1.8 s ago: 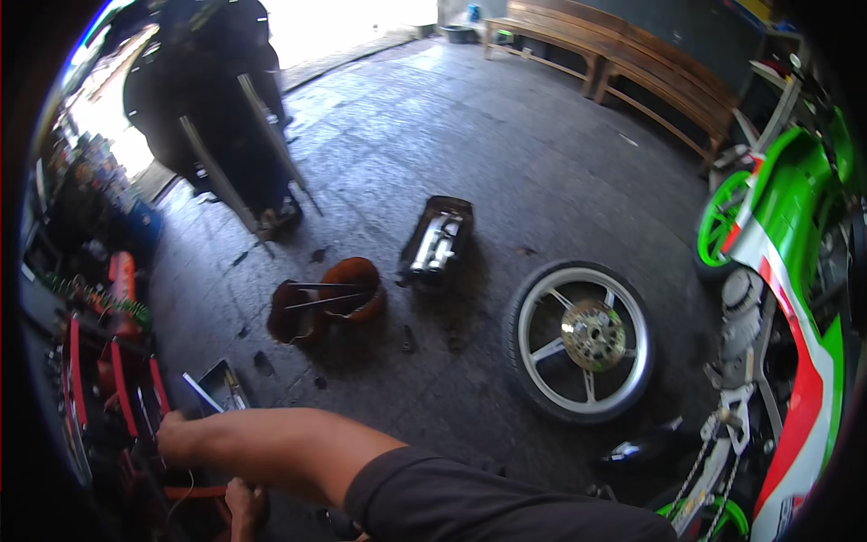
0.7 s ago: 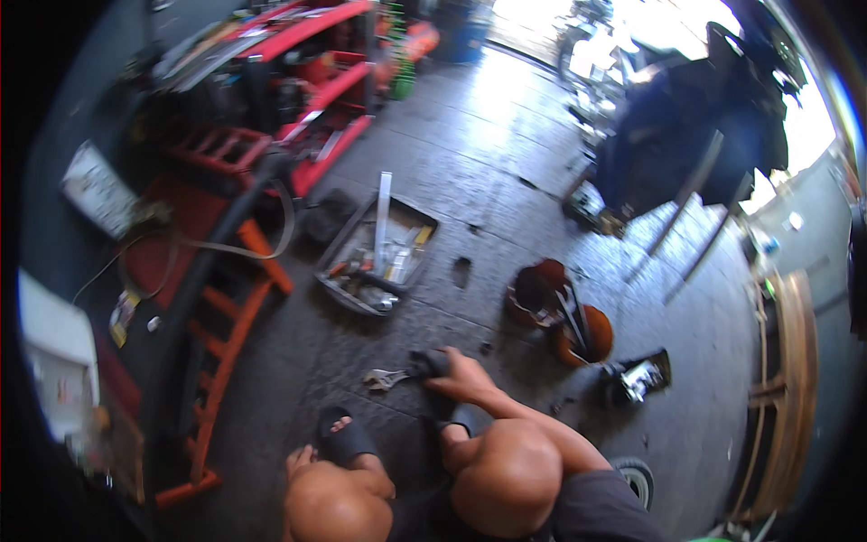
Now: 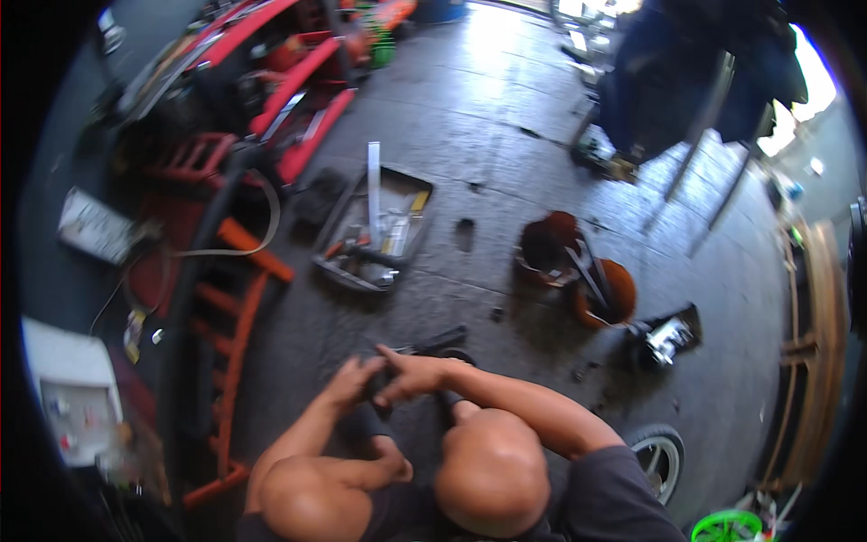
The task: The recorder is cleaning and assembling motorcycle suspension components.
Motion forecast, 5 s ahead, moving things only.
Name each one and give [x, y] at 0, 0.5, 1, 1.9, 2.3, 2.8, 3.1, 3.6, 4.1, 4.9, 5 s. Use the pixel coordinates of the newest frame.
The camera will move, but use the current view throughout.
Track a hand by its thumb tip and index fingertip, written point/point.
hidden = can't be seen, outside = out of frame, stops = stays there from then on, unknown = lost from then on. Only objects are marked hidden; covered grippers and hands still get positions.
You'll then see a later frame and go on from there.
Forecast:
dark grey rag: [378, 379] [347, 310] [338, 230] stops
adjustable wrench with black handle: [431, 343] [431, 343] [425, 348] [525, 397] hidden hidden hidden [559, 346] [397, 266] [382, 235] [382, 235]
left hand: [371, 355]/[377, 351] [363, 296]/[349, 294] [356, 314]/[344, 305] [321, 356]/[317, 354] [354, 379]/[346, 378] [373, 482]/[362, 479] [371, 484]/[365, 487] [413, 473]/[404, 480] [394, 444]/[383, 445] [400, 350]/[389, 359] [429, 377]/[414, 386]
right hand: [382, 390]/[384, 337] [448, 372]/[451, 367] [449, 355]/[455, 340] [519, 412]/[541, 397] [521, 429]/[536, 421] [504, 399]/[519, 380] [504, 398]/[520, 376] [541, 374]/[558, 356] [395, 289]/[408, 273] [540, 457]/[539, 456] [539, 462]/[536, 462]

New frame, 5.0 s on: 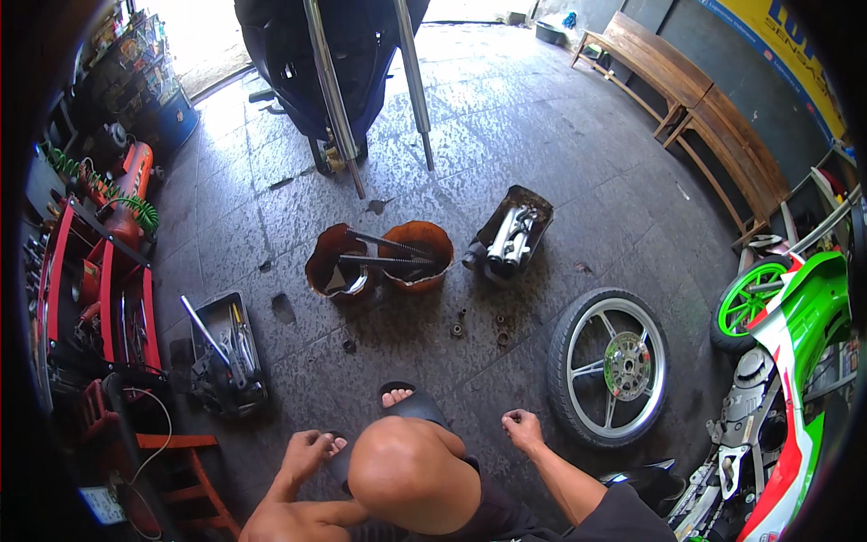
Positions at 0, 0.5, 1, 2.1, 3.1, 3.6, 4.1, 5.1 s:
small thin screwdriver: hidden hidden hidden hidden [280, 336] [396, 339] [344, 344] [344, 350]
small dark ring seal: [349, 347] [349, 347] [349, 347] [349, 347] [349, 347] [351, 344] [313, 347] [333, 349]
left hand: [329, 435]/[331, 449] [404, 448]/[402, 459] [342, 505]/[337, 511] [236, 347]/[237, 346] [267, 319]/[268, 325] [354, 354]/[351, 338] [298, 346]/[324, 343] [331, 348]/[341, 351]
right hand: [504, 417]/[505, 418] [463, 422]/[467, 421] [473, 411]/[472, 409] [390, 366]/[385, 345] [369, 361]/[374, 337] [396, 347]/[397, 343] [355, 353]/[344, 339] [357, 359]/[344, 347]

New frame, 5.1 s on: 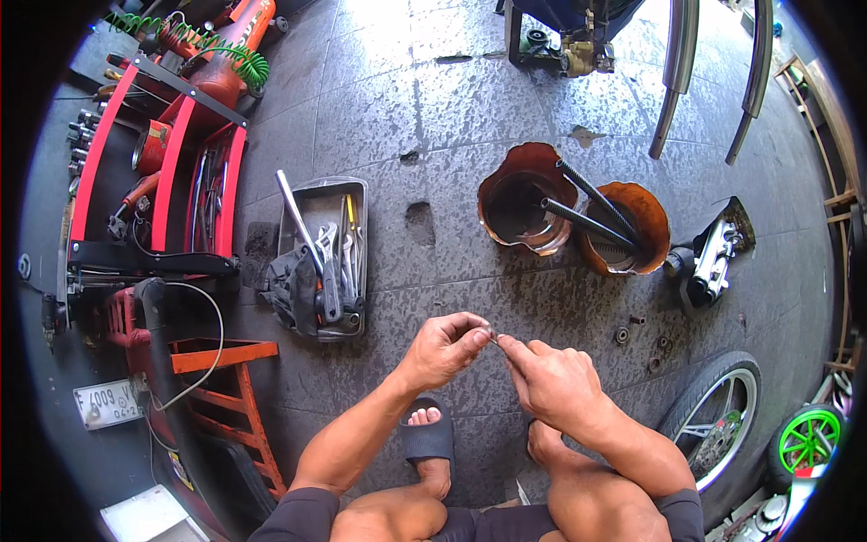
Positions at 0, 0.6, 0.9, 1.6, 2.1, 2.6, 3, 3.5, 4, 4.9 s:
small thin screwdriver: [504, 344] [499, 348] [502, 341] [515, 320] [515, 328] [508, 350] [511, 360] [506, 376] [516, 366] [524, 357]
small dark ring seal: [486, 332] [484, 332] [485, 332] [492, 331] [492, 334] [484, 349] [489, 359] [484, 357] [484, 345] [497, 342]
left hand: [484, 332]/[491, 331] [476, 336]/[492, 334] [485, 345]/[492, 322] [499, 347]/[492, 314] [493, 357]/[494, 311] [489, 370]/[491, 329] [489, 375]/[496, 338] [465, 373]/[503, 343] [489, 365]/[493, 320] [501, 367]/[496, 322]
right hand: [519, 366]/[506, 340] [511, 358]/[498, 342] [518, 352]/[509, 336] [505, 330]/[502, 332] [512, 341]/[503, 348] [532, 376]/[507, 344] [530, 387]/[507, 357] [516, 383]/[497, 384] [520, 366]/[500, 378] [528, 367]/[520, 355]

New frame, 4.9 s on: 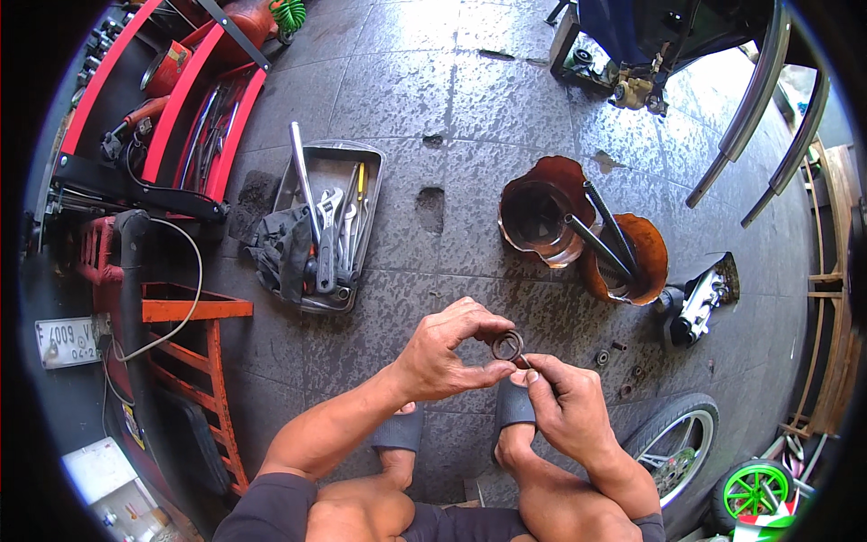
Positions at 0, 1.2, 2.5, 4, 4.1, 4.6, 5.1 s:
small thin screwdriver: [528, 364] [512, 397] [529, 372] [541, 362] [531, 363] [532, 359] [516, 351]
small dark ring seal: [507, 346] [505, 376] [507, 342] [409, 253] [397, 265] [426, 281] [451, 311]
left hand: [506, 371]/[511, 326] [479, 387]/[526, 369] [496, 347]/[524, 319] [417, 260]/[398, 243] [409, 264]/[393, 247] [409, 268]/[435, 275] [431, 298]/[458, 307]
right hand: [532, 375]/[524, 362] [518, 408]/[506, 417] [539, 372]/[526, 389] [540, 357]/[530, 368] [535, 358]/[525, 369] [532, 357]/[522, 367] [517, 364]/[509, 333]

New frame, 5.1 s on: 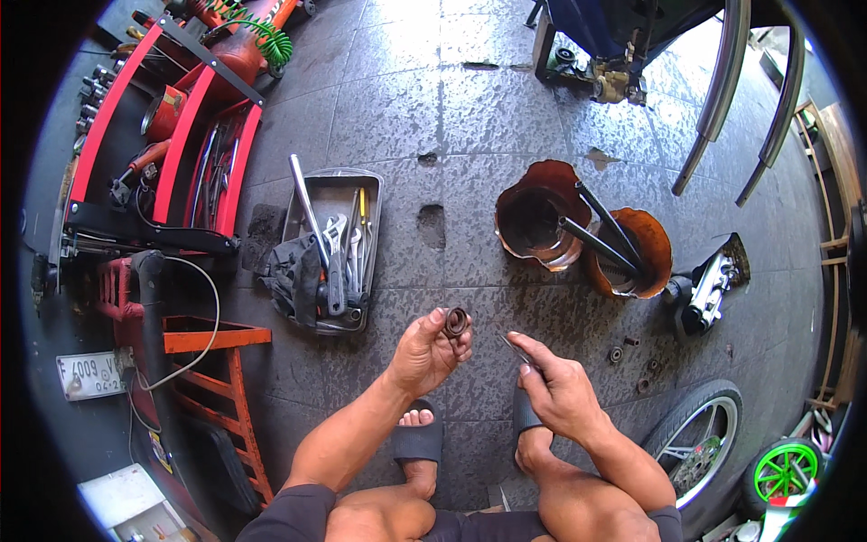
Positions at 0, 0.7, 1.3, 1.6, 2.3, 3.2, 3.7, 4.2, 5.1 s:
small thin screwdriver: [523, 356] [493, 357] [487, 359] [489, 363] [513, 367] [525, 367] [509, 375] [512, 381] [515, 387]
small dark ring seal: [455, 322] [478, 346] [478, 344] [482, 345] [492, 358] [493, 363] [489, 372] [497, 380] [494, 381]
left hand: [435, 312]/[463, 318] [476, 347]/[480, 340] [470, 343]/[481, 336] [469, 346]/[485, 333] [496, 376]/[489, 337] [491, 382]/[498, 346] [473, 379]/[482, 354] [493, 397]/[488, 367] [477, 388]/[492, 362]
right hand: [525, 368]/[514, 339] [514, 385]/[495, 352] [509, 391]/[492, 356] [513, 387]/[493, 360] [534, 391]/[517, 361] [546, 391]/[531, 359] [541, 398]/[520, 369] [543, 407]/[525, 379] [528, 408]/[530, 390]

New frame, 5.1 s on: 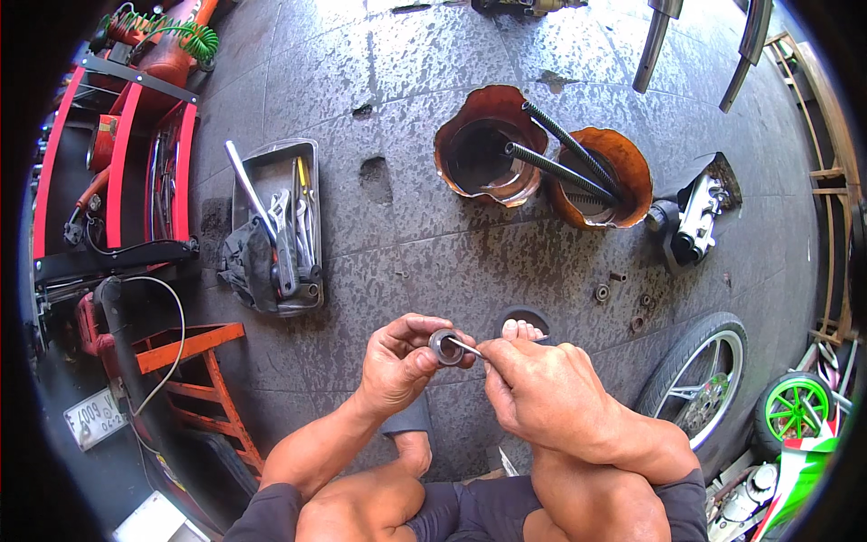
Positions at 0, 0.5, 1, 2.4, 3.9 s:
small thin screwdriver: [474, 351] [462, 367] [458, 392] [469, 342] [514, 295]
small dark ring seal: [447, 347] [436, 361] [430, 390] [451, 338] [430, 227]
left hand: [428, 358]/[445, 323] [402, 357]/[449, 335] [408, 385]/[450, 368] [465, 320]/[458, 335] [474, 284]/[479, 261]
right hand: [492, 374]/[493, 352] [486, 386]/[489, 373] [489, 401]/[491, 388] [499, 362]/[506, 354] [517, 304]/[518, 296]

